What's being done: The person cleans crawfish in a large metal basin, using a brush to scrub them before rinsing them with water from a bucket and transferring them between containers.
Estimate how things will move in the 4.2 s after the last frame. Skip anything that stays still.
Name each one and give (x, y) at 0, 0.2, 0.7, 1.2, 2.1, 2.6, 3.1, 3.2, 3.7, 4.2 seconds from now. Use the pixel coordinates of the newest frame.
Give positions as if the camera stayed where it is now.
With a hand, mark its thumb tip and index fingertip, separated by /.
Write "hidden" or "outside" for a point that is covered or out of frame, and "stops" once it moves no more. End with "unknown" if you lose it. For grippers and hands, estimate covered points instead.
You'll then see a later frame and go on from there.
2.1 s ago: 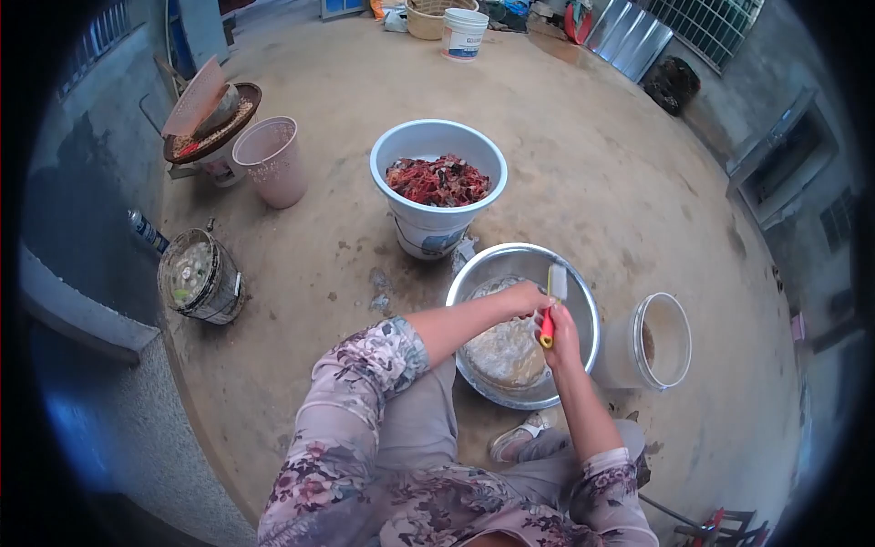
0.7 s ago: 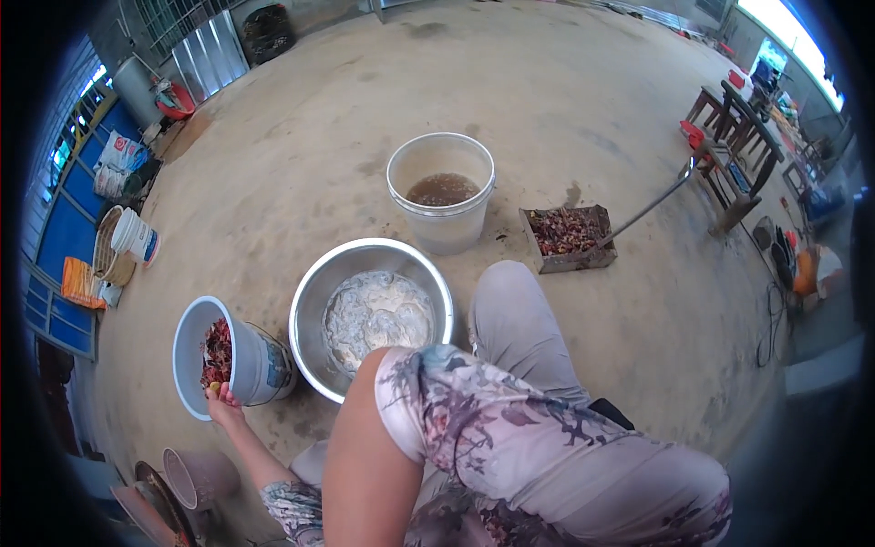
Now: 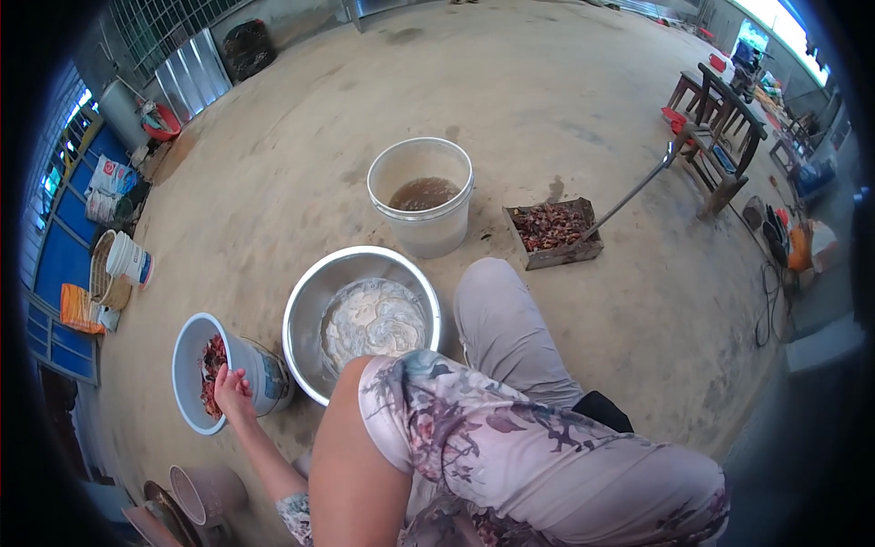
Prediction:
large metal basin: (362, 323) (362, 323) (362, 323) (362, 323) (362, 323) (364, 333) (373, 344) (376, 336) (379, 347) (361, 323)
left hand: (226, 370)/(223, 362) (232, 365)/(228, 356) (243, 361)/(237, 351) (253, 352)/(250, 343) (262, 357)/(260, 349) (291, 388)/(285, 384) (319, 388)/(318, 394) (319, 379)/(320, 386) (293, 384)/(304, 398) (275, 379)/(282, 380)
right hand: (356, 463)/(343, 464) (356, 465)/(343, 467) (358, 474)/(343, 474) (365, 494)/(349, 491) outside (423, 290)/(422, 287) (417, 292)/(423, 285) (418, 281)/(426, 273) (427, 286)/(433, 279) (407, 235)/(413, 226)

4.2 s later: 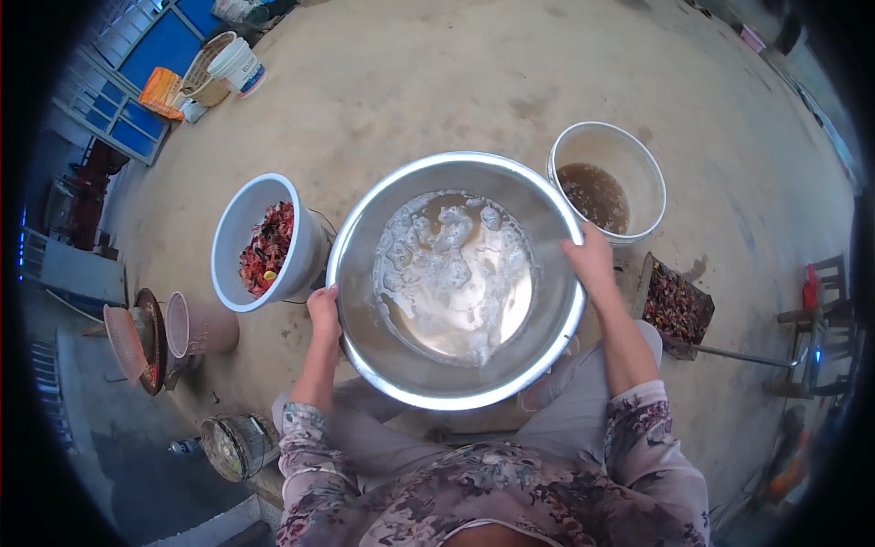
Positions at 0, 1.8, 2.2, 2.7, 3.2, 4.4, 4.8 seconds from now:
large metal basin: (457, 280) (549, 147) (574, 127) (591, 172) (566, 188) (553, 144) (563, 125)
left hand: (332, 287)/(339, 289) outside outside (406, 60)/(409, 60) (351, 161)/(357, 151) outside outside
right hand: (568, 242)/(578, 234) (605, 214)/(597, 215) (604, 221)/(599, 221) (656, 208)/(656, 200) (666, 194)/(668, 175) (629, 222)/(623, 219) (611, 229)/(603, 224)

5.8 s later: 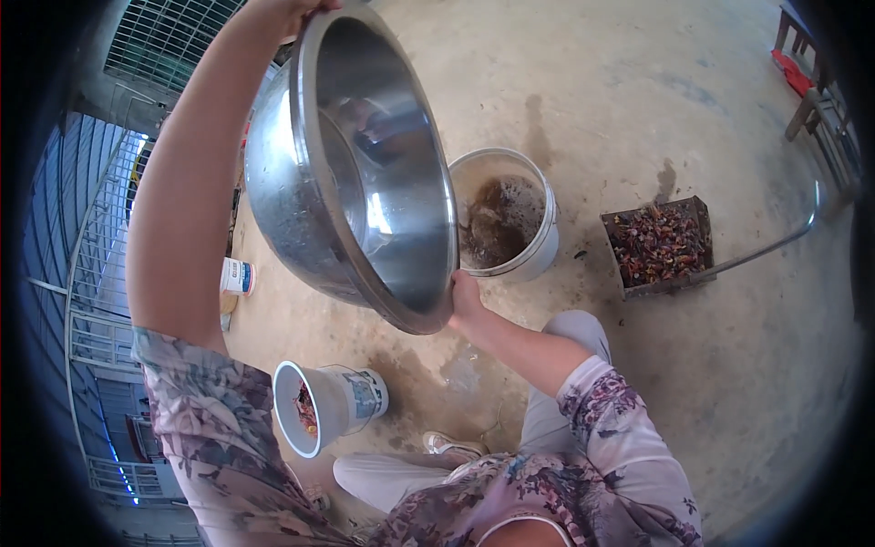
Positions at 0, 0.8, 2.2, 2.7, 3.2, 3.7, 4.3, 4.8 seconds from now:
large metal basin: (358, 171) (338, 334) (439, 363) (407, 386) stops
light blue plastic basin: (304, 409) (304, 409) (304, 409) (304, 409) (304, 408) (303, 413) (352, 402) (400, 411)
left hand: (331, 1)/outside (236, 315)/(235, 297) (405, 404)/(393, 403) (331, 411)/(331, 401) (298, 398)/(297, 391) (292, 415)/(289, 411) (320, 419)/(316, 422) (371, 437)/(366, 425)
right hand: (448, 272)/(432, 270) (451, 321)/(446, 325) (478, 380)/(471, 366) (442, 418)/(440, 409) (323, 393)/(337, 398) (330, 398)/(328, 399) (411, 388)/(414, 381) (460, 382)/(465, 364)

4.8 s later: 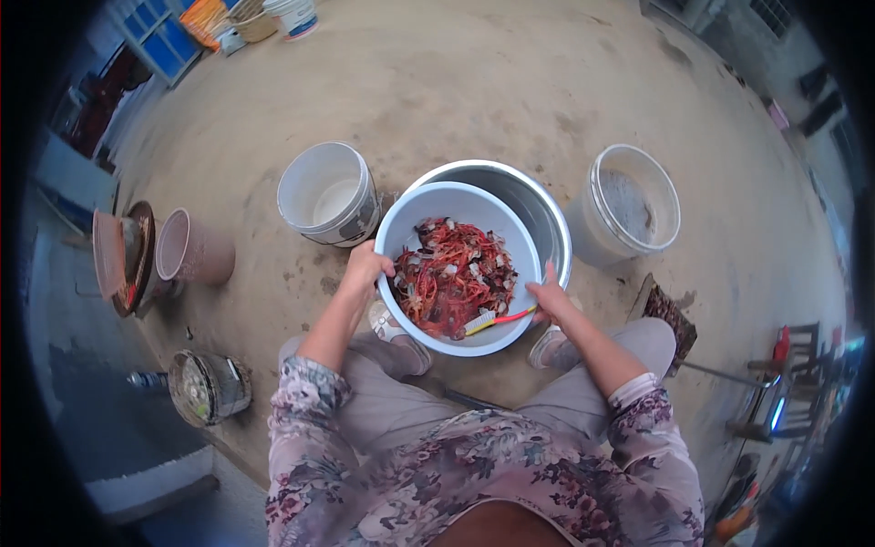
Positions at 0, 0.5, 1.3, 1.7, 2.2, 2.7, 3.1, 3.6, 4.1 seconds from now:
light blue plastic basin: (458, 268) (454, 268) (427, 236) (425, 236) (431, 235) (438, 248) (424, 252) (436, 255) (431, 257)
red and yellow scrub brush: (498, 320) (492, 313) (512, 303) (500, 306) hidden hidden hidden hidden hidden
pile of red crawfish: (453, 276) (453, 276) (453, 276) (453, 276) (453, 276) (446, 254) (437, 256) (461, 248) (460, 255)
left hand: (390, 268)/(391, 251) (395, 270)/(389, 259) (373, 249)/(362, 239) (372, 245)/(362, 237) (382, 244)/(368, 234) (388, 262)/(375, 250) (382, 256)/(369, 245) (387, 265)/(373, 254) (388, 260)/(371, 254)
right hand: (526, 289)/(529, 278) (507, 312)/(515, 305) (517, 314)/(522, 319) (503, 315)/(503, 315) (494, 293)/(502, 265) (456, 276)/(437, 252) (498, 250)/(497, 217) (427, 277)/(412, 255) (473, 241)/(467, 226)

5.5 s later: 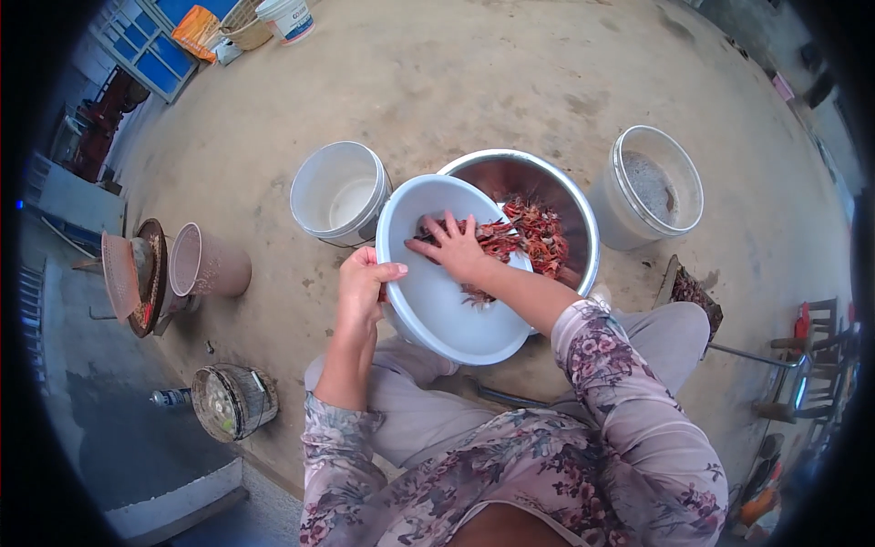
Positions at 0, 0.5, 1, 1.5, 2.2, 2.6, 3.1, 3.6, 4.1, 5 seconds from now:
light blue plastic basin: (455, 269) (440, 265) (433, 250) (436, 255) (419, 235) (483, 188) (683, 111) (687, 117) (457, 99) (490, 135)
pile of red crawfish: (509, 243) (506, 249) (535, 246) (535, 246) (535, 246) (535, 246) (535, 246) (535, 246) (535, 246) hidden
left hand: (403, 264)/(385, 260) (393, 258)/(377, 260) (382, 253)/(365, 252) (371, 254)/(359, 255) (361, 239)/(347, 242) (428, 168)/(412, 170) (730, 123)/(721, 104) (721, 122)/(715, 108) (360, 171)/(346, 156) (444, 217)/(431, 199)
right hand: (440, 254)/(416, 240) (479, 234)/(476, 231) (460, 270)/(446, 252) (484, 248)/(482, 243) (516, 276)/(511, 272) (544, 251)/(531, 249) (630, 188)/(631, 177) (636, 191)/(637, 180) (610, 221)/(602, 201) (489, 289)/(482, 264)

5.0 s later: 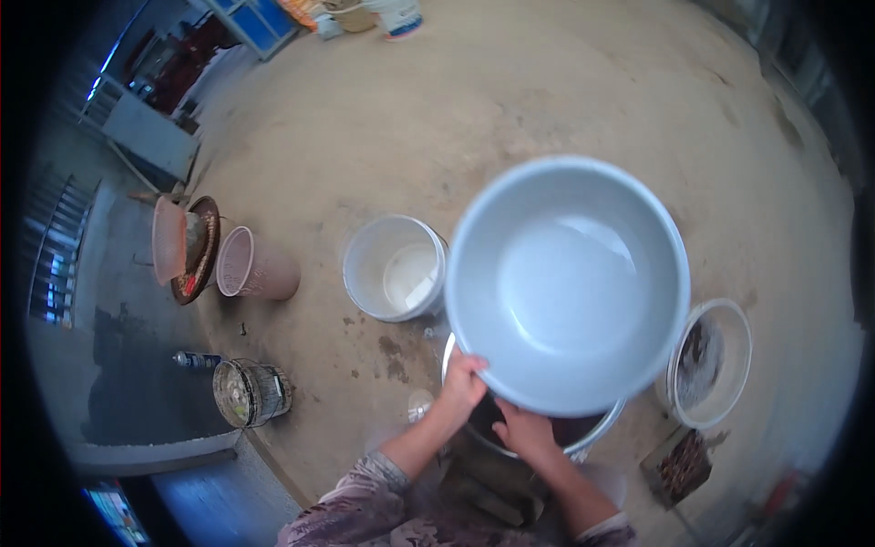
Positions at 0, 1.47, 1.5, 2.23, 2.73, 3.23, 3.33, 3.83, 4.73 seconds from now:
light blue plastic basin: (567, 286) (138, 355) (134, 345) (105, 127) (107, 133) (179, 71) (181, 65) (166, 84) (176, 68)
left hand: (485, 365)/(483, 332) (143, 414)/(151, 410) (137, 405)/(146, 400) (82, 165)/(83, 170) (104, 148)/(103, 154) (168, 85)/(168, 89) (168, 81)/(168, 84) (160, 92)/(160, 95) (171, 72)/(171, 74)
right hand: (502, 428)/(506, 403) (489, 310)/(494, 310) (486, 294)/(491, 297) (297, 75)/(298, 78) (321, 35)/(324, 37) (323, 16)/(323, 16) (306, 17)/(306, 17) (250, 32)/(252, 35) (244, 37)/(244, 36)

